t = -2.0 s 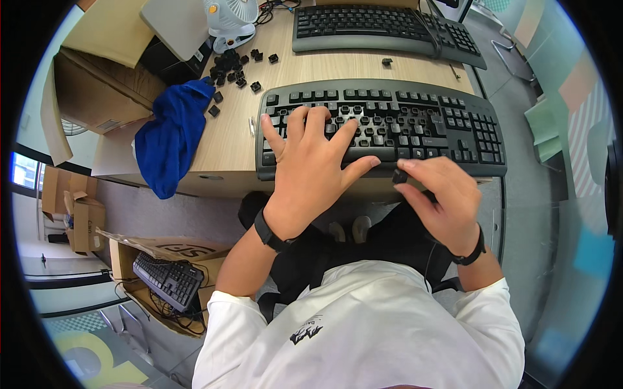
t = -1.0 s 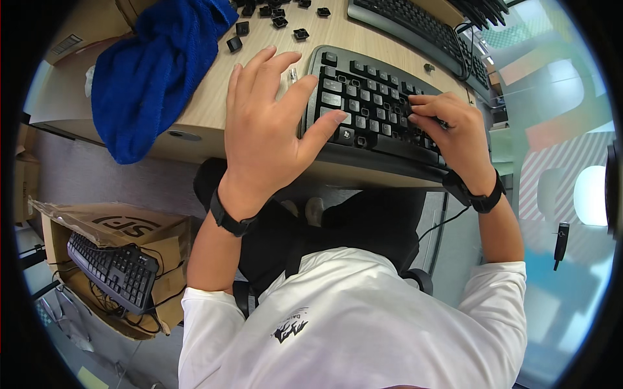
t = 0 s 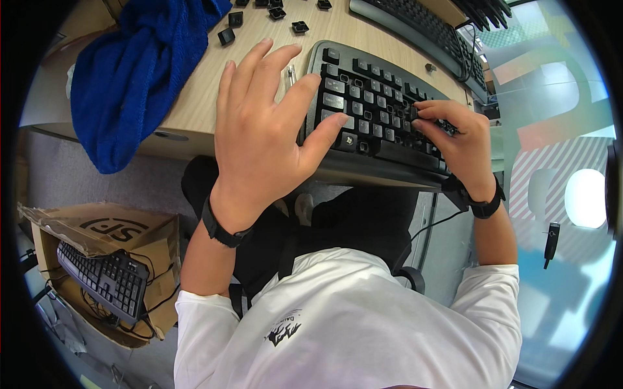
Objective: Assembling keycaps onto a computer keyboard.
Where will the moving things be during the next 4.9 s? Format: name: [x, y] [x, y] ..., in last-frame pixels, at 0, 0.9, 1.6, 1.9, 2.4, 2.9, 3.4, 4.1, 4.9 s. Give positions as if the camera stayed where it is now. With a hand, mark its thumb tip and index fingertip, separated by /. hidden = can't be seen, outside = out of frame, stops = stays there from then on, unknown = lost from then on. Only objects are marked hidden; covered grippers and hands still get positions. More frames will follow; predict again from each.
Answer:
black keycap: [414, 114] [412, 115] [408, 97] [405, 108] [405, 114] hidden hidden hidden hidden
black keycap: [300, 27] [300, 27] [300, 27] [300, 27] [300, 27] [300, 27] [300, 27] [300, 27] [282, 22]
left hand: [329, 116]/[309, 80] [335, 118]/[312, 82] [335, 121]/[310, 85] [333, 117]/[309, 78] [334, 118]/[311, 73] [331, 118]/[312, 72] [331, 118]/[310, 74] [330, 118]/[311, 75] [284, 25]/[286, 16]
right hand: [420, 123]/[421, 109] [422, 124]/[422, 119] [430, 119]/[416, 108] [433, 123]/[424, 115] [423, 124]/[423, 118] [440, 133]/[447, 125] [421, 128]/[416, 117] [432, 132]/[438, 123] [403, 245]/[411, 241]

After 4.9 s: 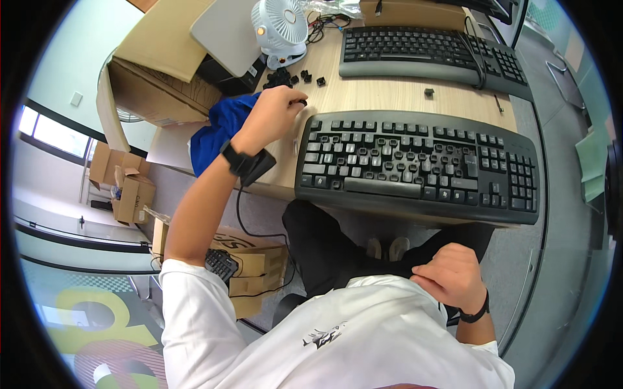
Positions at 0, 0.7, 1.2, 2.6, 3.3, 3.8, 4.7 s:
black keycap: [303, 102] [387, 215] [384, 234] [341, 226] [345, 235] [349, 236] [360, 236]
left hand: [301, 105]/[305, 97] [371, 220]/[387, 204] [375, 243]/[383, 228] [321, 228]/[333, 218] [335, 232]/[350, 229] [339, 230]/[353, 226] [344, 225]/[353, 230]
right hand: [412, 275]/[419, 271] [398, 233]/[409, 208] [387, 247]/[389, 240] [338, 233]/[341, 195] [339, 243]/[338, 209] [349, 252]/[348, 227] [355, 243]/[357, 225]

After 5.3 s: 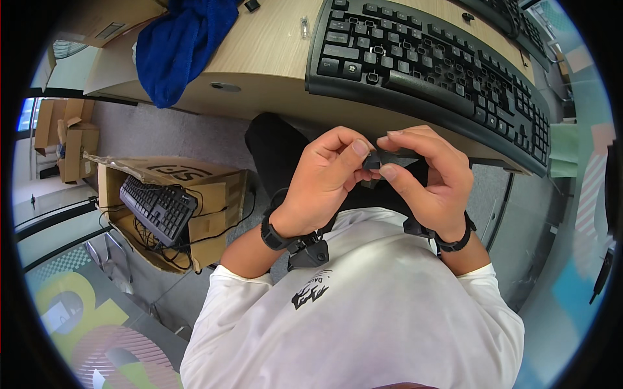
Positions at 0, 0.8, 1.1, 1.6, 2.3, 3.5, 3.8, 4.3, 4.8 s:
black keycap: [372, 159] [412, 49] [386, 49] [390, 53] [392, 54] [365, 42] [365, 42] hidden hidden
black keycap: hidden outside outside outside outside outside outside [386, 6] [468, 165]
left hand: [360, 141]/[369, 142] [315, 83]/[308, 57] [352, 109]/[328, 44] [356, 117]/[334, 48] [355, 116]/[331, 46] [313, 90]/[300, 24] outside outside [449, 151]/[457, 150]
right hand: [384, 167]/[388, 137] [426, 68]/[421, 49] [398, 60]/[396, 49] [406, 68]/[404, 57] [407, 69]/[402, 58] [374, 115]/[371, 45] [423, 155]/[446, 113] [458, 181]/[486, 155] [465, 187]/[488, 155]

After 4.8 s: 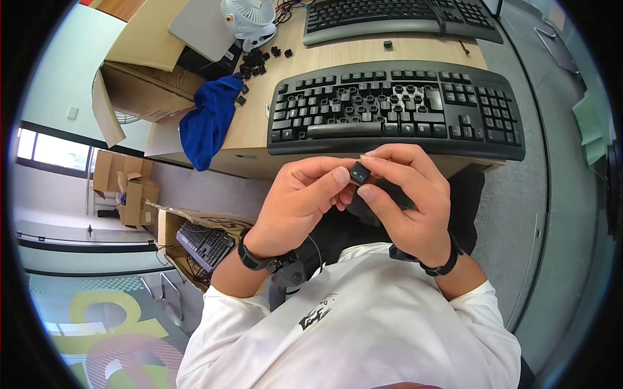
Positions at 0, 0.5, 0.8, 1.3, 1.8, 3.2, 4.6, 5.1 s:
black keycap: [359, 174] [351, 215] [338, 208] [333, 194] [372, 78] [367, 88] hidden hidden
left hand: [334, 168]/[357, 166] [342, 212]/[357, 205] [333, 208]/[345, 205] [331, 197]/[343, 190] [284, 170]/[285, 172] [291, 142]/[278, 117] [303, 143]/[282, 108] [283, 143]/[266, 111]
right hand: [363, 193]/[363, 160] [349, 222]/[340, 207] [342, 208]/[336, 199] [340, 202]/[328, 190] [377, 89]/[368, 70] [372, 93]/[372, 89] [380, 78]/[363, 82] [384, 161]/[383, 154]

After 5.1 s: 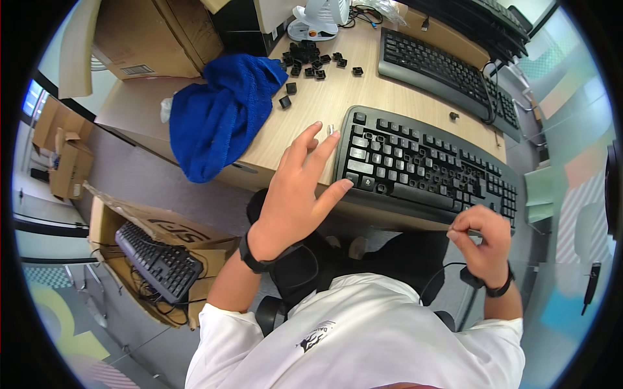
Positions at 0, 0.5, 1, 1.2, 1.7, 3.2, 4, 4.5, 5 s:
black keycap: hidden hidden [307, 74] [345, 81] [402, 251] [229, 166] [257, 184] [283, 214] [361, 230]
left hand: [342, 182]/[334, 136] [305, 81]/[307, 65] [304, 79]/[312, 64] [345, 91]/[341, 70] [391, 253]/[401, 210] [224, 166]/[229, 159] [233, 195]/[233, 185] [279, 223]/[279, 200] [301, 236]/[324, 231]
right hand: [449, 232]/[455, 229] [416, 268]/[422, 267] [416, 277]/[420, 272] [411, 277]/[416, 270] [402, 264]/[415, 239] [239, 170]/[230, 160] [254, 200]/[259, 176] [287, 224]/[289, 209] [352, 244]/[370, 219]

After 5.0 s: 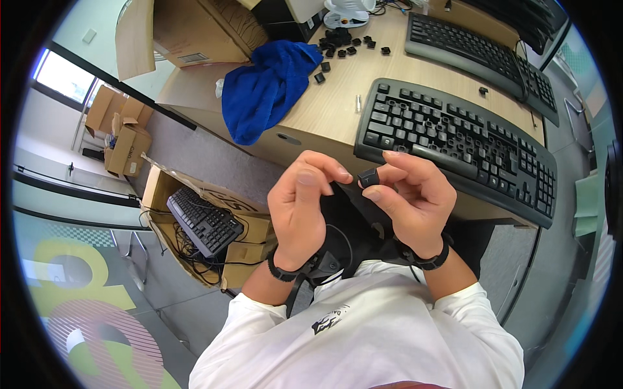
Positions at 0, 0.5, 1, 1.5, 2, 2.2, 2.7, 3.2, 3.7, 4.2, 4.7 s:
black keycap: [369, 178] [423, 202] [447, 199] [435, 206] [431, 207] [450, 197] [474, 159] [471, 119] [448, 128] [445, 130] [446, 133]
left hand: [310, 173]/[334, 174] [407, 205]/[425, 185] [433, 203]/[448, 189] [421, 196]/[434, 189] [421, 204]/[431, 189] [412, 202]/[420, 195] [344, 108]/[343, 115] [356, 104]/[352, 105] stops
right hand: [362, 193]/[376, 166] [419, 216]/[428, 195] [452, 210]/[448, 192] [434, 217]/[447, 204] [432, 216]/[446, 207] [441, 205]/[458, 195] [478, 166]/[481, 155] [477, 127]/[475, 112] [455, 134]/[454, 126] [453, 138]/[452, 130] [456, 144]/[454, 134]

